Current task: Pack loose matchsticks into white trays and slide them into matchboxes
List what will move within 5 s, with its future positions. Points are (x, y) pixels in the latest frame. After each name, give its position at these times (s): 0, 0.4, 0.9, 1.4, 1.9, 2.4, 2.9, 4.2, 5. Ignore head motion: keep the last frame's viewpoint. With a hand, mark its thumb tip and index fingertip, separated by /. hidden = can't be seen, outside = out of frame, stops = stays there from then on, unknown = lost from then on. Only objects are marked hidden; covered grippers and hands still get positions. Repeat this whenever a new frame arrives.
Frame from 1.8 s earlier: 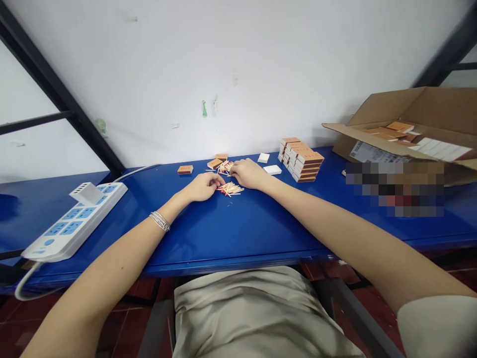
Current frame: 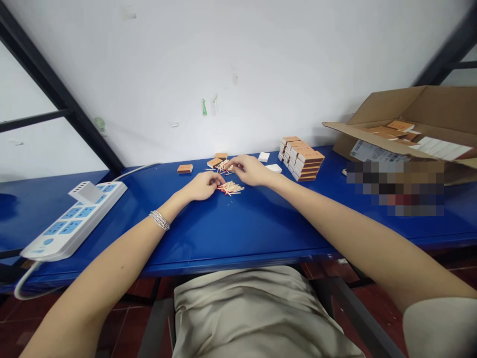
white matchbox tray: (274, 169) (274, 169) (274, 169) (274, 169) (274, 169) (274, 169) (274, 169) (250, 205) (251, 205)
left hand: (213, 185)/(225, 185) (213, 186)/(225, 185) (213, 186)/(225, 185) (213, 186)/(225, 185) (213, 186)/(225, 185) (213, 186)/(225, 185) (217, 190)/(227, 182) (227, 198)/(229, 184) (233, 196)/(231, 183)
right hand: (234, 168)/(227, 168) (229, 179)/(228, 179) (248, 171)/(245, 172) (237, 168)/(229, 167) (242, 175)/(237, 173) (235, 172)/(234, 173) (238, 173)/(237, 177) (254, 207)/(239, 200) (242, 194)/(237, 194)

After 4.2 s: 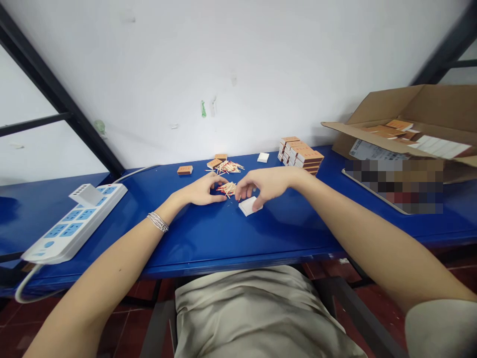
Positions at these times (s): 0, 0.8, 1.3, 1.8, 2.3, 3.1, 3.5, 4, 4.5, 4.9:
left hand: (227, 199)/(229, 185) (233, 197)/(231, 184) (225, 196)/(222, 190) (228, 195)/(225, 192) (230, 192)/(229, 191) (228, 199)/(220, 186) (230, 197)/(224, 185) (229, 197)/(224, 189) (229, 197)/(219, 188) (230, 195)/(223, 184)
right hand: (254, 208)/(239, 201) (242, 195)/(237, 195) (242, 194)/(239, 192) (237, 195)/(234, 183) (233, 194)/(231, 187) (232, 196)/(228, 181) stops

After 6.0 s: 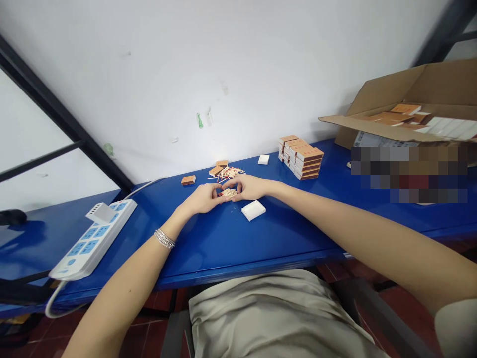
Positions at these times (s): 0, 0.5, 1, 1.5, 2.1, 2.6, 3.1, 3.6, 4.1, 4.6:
right hand: (232, 201)/(221, 189) (229, 195)/(224, 195) (235, 190)/(232, 191) (238, 205)/(230, 188) (238, 204)/(230, 188) (239, 204)/(230, 186) (234, 206)/(227, 189) (230, 207)/(222, 193) (229, 205)/(224, 197) (228, 203)/(227, 199)

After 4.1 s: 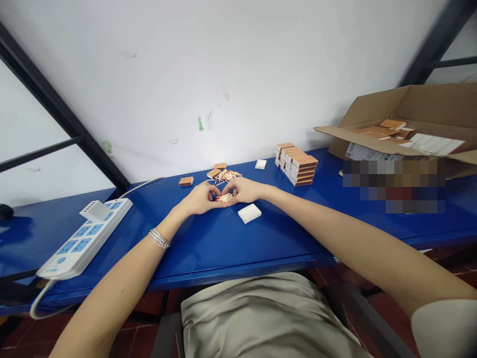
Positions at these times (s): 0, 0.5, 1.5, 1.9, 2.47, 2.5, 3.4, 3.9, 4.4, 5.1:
left hand: (228, 206)/(220, 197) (228, 206)/(222, 196) (231, 196)/(229, 196) (225, 200)/(221, 197) stops
right hand: (226, 207)/(221, 199) (225, 206)/(225, 202) (226, 205)/(227, 201) (226, 205)/(224, 202) (226, 204)/(225, 201) (226, 204)/(225, 201) (228, 205)/(225, 199) (227, 198)/(227, 194) (229, 192)/(229, 193) (228, 205)/(228, 200)

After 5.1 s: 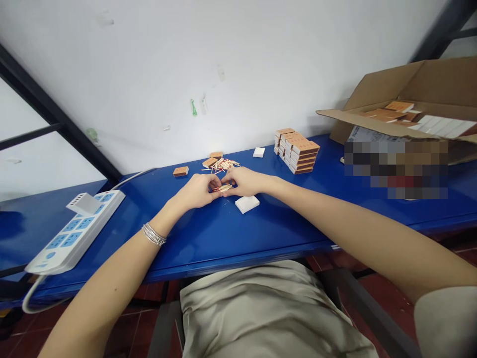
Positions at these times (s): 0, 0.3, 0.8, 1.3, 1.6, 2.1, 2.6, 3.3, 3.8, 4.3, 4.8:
bunch of red-tipped matchsticks: (224, 188) (223, 188) (224, 185) (229, 185) (239, 192) (243, 195) (243, 199) (243, 201) stops
left hand: (223, 193)/(221, 189) (225, 193)/(221, 189) (226, 189)/(224, 187) (234, 189)/(230, 187) (241, 198)/(240, 193) (240, 202)/(242, 198) (242, 203)/(244, 198) (245, 214)/(234, 197) (242, 211)/(231, 203) (242, 209)/(227, 209) (242, 211)/(228, 203)
right hand: (224, 196)/(225, 191) (225, 192)/(227, 192) (224, 189)/(228, 191) (232, 190)/(238, 192) (243, 200)/(252, 197) (247, 203)/(256, 199) (253, 206)/(249, 198) (254, 204)/(247, 197) (248, 201)/(241, 200) (248, 203)/(243, 200) (248, 218)/(241, 196)

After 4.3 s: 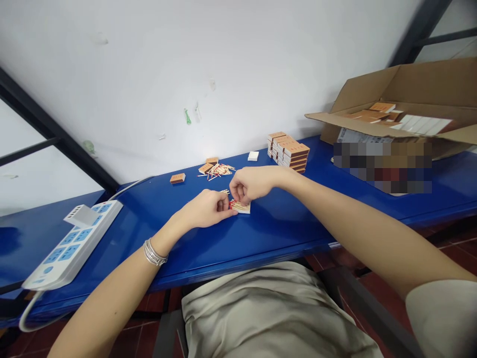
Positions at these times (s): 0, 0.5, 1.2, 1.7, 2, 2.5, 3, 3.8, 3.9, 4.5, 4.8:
white matchbox tray: (241, 207) (238, 206) (232, 188) (231, 187) (237, 189) (235, 205) (234, 209) stops
bunch of red-tipped matchsticks: (238, 206) (236, 204) (218, 196) stops
left hand: (238, 213)/(223, 214) (239, 215)/(225, 208) (228, 208)/(214, 194) (226, 206)/(213, 194) (224, 202)/(213, 193) (220, 198)/(218, 200) (223, 197)/(218, 197) stops
right hand: (244, 207)/(239, 204) (244, 222)/(237, 200) (237, 198)/(227, 183) (236, 196)/(226, 181) (242, 198)/(232, 184) (243, 213)/(228, 199) (222, 193)/(222, 191) (225, 193)/(223, 194) stops

